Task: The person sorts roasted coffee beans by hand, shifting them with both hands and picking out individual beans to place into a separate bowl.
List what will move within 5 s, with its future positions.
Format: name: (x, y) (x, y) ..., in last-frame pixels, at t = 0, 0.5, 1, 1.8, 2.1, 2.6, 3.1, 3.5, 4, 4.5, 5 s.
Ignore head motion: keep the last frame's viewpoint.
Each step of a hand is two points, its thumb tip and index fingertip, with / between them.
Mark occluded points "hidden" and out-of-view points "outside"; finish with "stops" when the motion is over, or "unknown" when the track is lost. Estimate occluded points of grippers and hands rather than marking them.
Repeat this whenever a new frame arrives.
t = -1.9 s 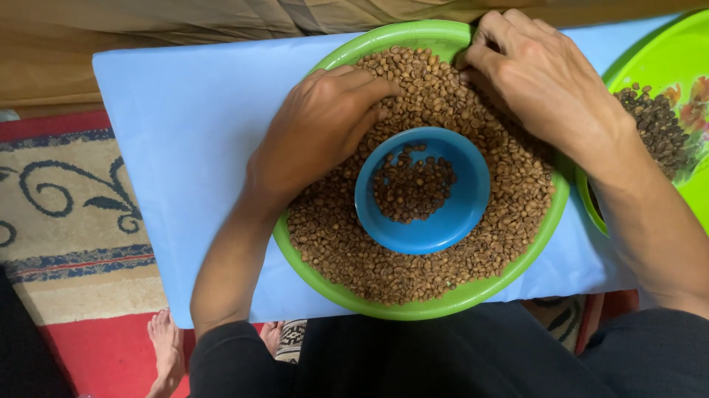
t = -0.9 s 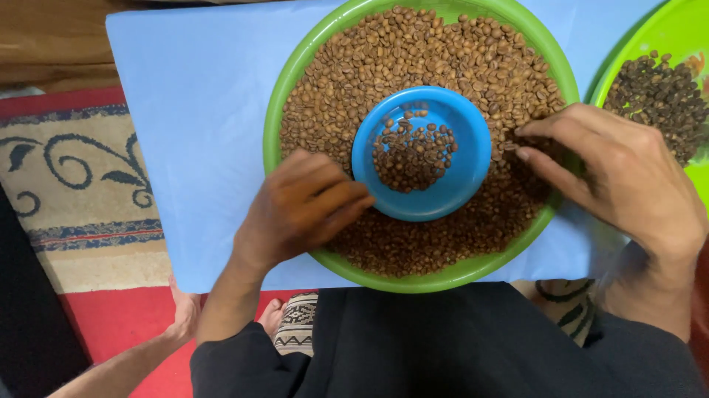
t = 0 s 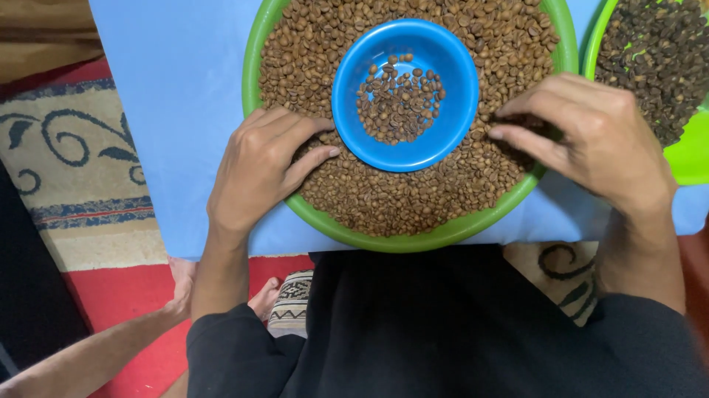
left hand: (336, 151)/(327, 130) (409, 204)/(408, 201) (416, 209)/(406, 206) (418, 176)/(395, 66) (416, 174)/(398, 64) (413, 178)/(404, 72) (414, 178)/(405, 75) (415, 179)/(406, 72) (392, 109)/(388, 36) (338, 32)/(335, 20) (340, 25)/(333, 27)
right hand: (498, 133)/(507, 114) (477, 170)/(489, 157) (483, 148)/(497, 114) (418, 172)/(439, 37) (416, 169)/(438, 35) (420, 175)/(439, 44) (421, 180)/(442, 45) (423, 179)/(443, 43) (462, 91)/(458, 34) (498, 31)/(496, 13) (484, 15)/outside

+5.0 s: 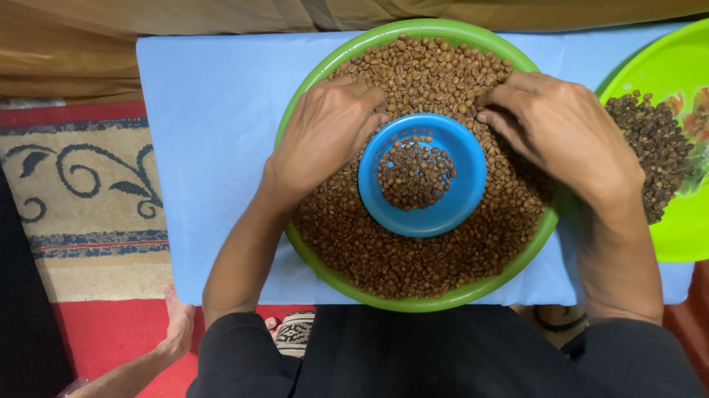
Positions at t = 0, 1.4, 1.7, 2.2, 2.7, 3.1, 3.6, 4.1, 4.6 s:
roasted coffee bean: hidden hidden hidden hidden (425, 73) (442, 110) (448, 175) hidden hidden
left hand: (376, 115)/(369, 117) (380, 117)/(379, 104) (388, 108)/(390, 105) (392, 116)/(393, 87) (384, 91)/(387, 76) (373, 101)/(372, 104) (351, 119)/(359, 111) (360, 122)/(373, 108) (364, 123)/(372, 116)
right hand: (493, 118)/(494, 106) (494, 118)/(493, 100) (496, 112)/(492, 100) (487, 107)/(484, 91) (446, 80)/(429, 66) (450, 118)/(452, 102) (461, 191)/(465, 168) (460, 191)/(458, 154) (463, 190)/(458, 154)

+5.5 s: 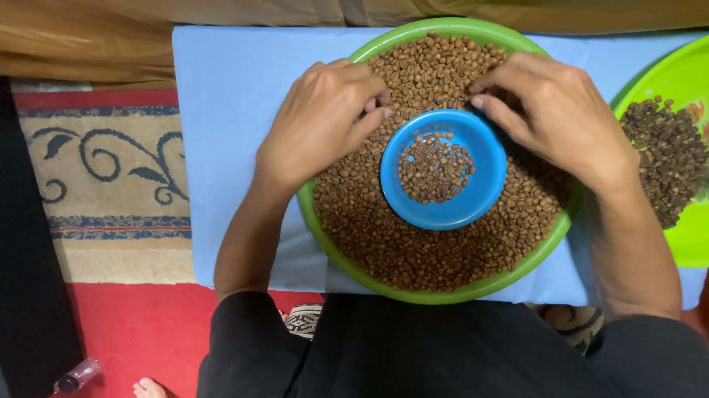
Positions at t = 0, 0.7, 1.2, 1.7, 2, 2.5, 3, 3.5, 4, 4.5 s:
left hand: (377, 110)/(376, 108) (378, 103)/(395, 98) (361, 164)/(361, 147) (359, 151)/(357, 138) (358, 148)/(357, 129) (383, 112)/(386, 92) (384, 122)/(386, 100) (370, 118)/(374, 99) (382, 112)/(382, 103) (378, 116)/(378, 106)
right hand: (482, 106)/(482, 90) (501, 90)/(482, 72) (522, 162)/(517, 131) (529, 164)/(525, 142) (514, 126)/(504, 105) (533, 105)/(530, 87) (533, 116)/(527, 98) (535, 120)/(526, 101) (516, 120)/(509, 106) (466, 92)/(460, 77)

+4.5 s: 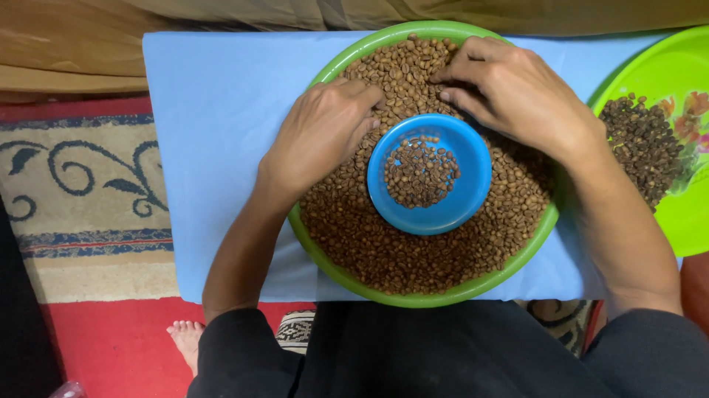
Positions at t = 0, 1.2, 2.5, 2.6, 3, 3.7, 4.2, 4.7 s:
roasted coffee bean: hidden (418, 68) (443, 168) hidden hidden hidden hidden hidden
left hand: (366, 119)/(366, 109) (377, 79)/(380, 57) (361, 103)/(364, 93) (362, 90)/(376, 76) (370, 101)/(389, 86) (374, 104)/(384, 88) (375, 106)/(386, 90) (376, 109)/(387, 93)
right hand: (455, 94)/(448, 78) (427, 72)/(430, 64) (459, 175)/(450, 140) (464, 154)/(458, 131) (454, 78)/(424, 40) (462, 88)/(448, 69) (461, 100)/(452, 86) (454, 99)/(445, 82)

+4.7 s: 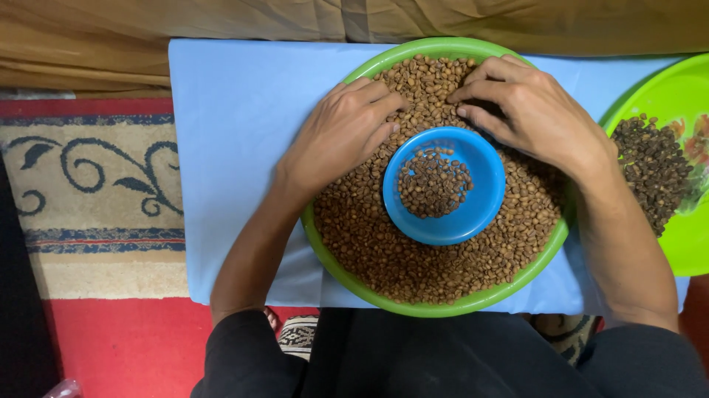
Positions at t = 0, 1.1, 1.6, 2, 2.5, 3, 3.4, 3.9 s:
roasted coffee bean: hidden hidden (459, 103) (463, 160) hidden hidden hidden hidden
left hand: (389, 121)/(402, 106) (389, 123)/(402, 107) (387, 122)/(398, 108) (379, 117)/(388, 103) (384, 115)/(388, 103) (376, 88)/(378, 82) (383, 84)/(390, 72) (393, 88)/(395, 84)
right hand: (466, 114)/(457, 97) (463, 119)/(464, 102) (468, 109)/(470, 98) (475, 165)/(469, 157) (481, 189)/(468, 152) (488, 188)/(476, 158) stops

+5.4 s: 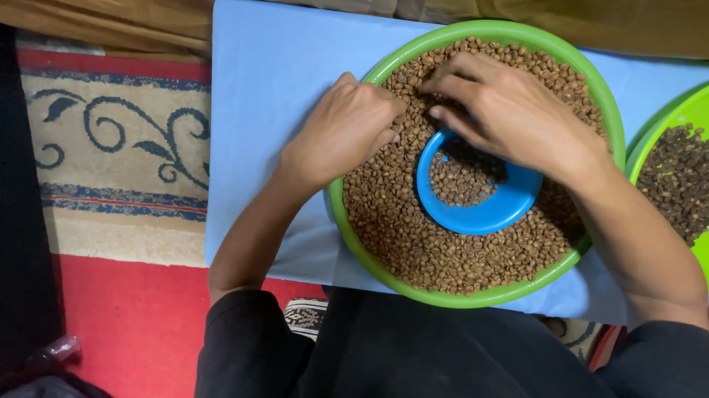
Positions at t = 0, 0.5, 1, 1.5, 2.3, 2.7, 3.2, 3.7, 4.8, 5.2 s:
left hand: (378, 129)/(384, 126) (373, 124)/(382, 126) (370, 128)/(380, 130) (393, 139)/(404, 142) (370, 111)/(372, 124) (377, 109)/(386, 114) (387, 119)/(391, 120) (395, 92)/(399, 90) (393, 67)/(386, 71) (388, 69)/(389, 63)
right hand: (443, 111)/(435, 87) (439, 138)/(427, 123) (425, 157)/(424, 143) (466, 113)/(453, 102) (487, 91)/(467, 76) (480, 86)/(463, 74) (478, 101)/(461, 84) (538, 100)/(517, 79) (528, 113)/(514, 87) (529, 112)/(513, 86)

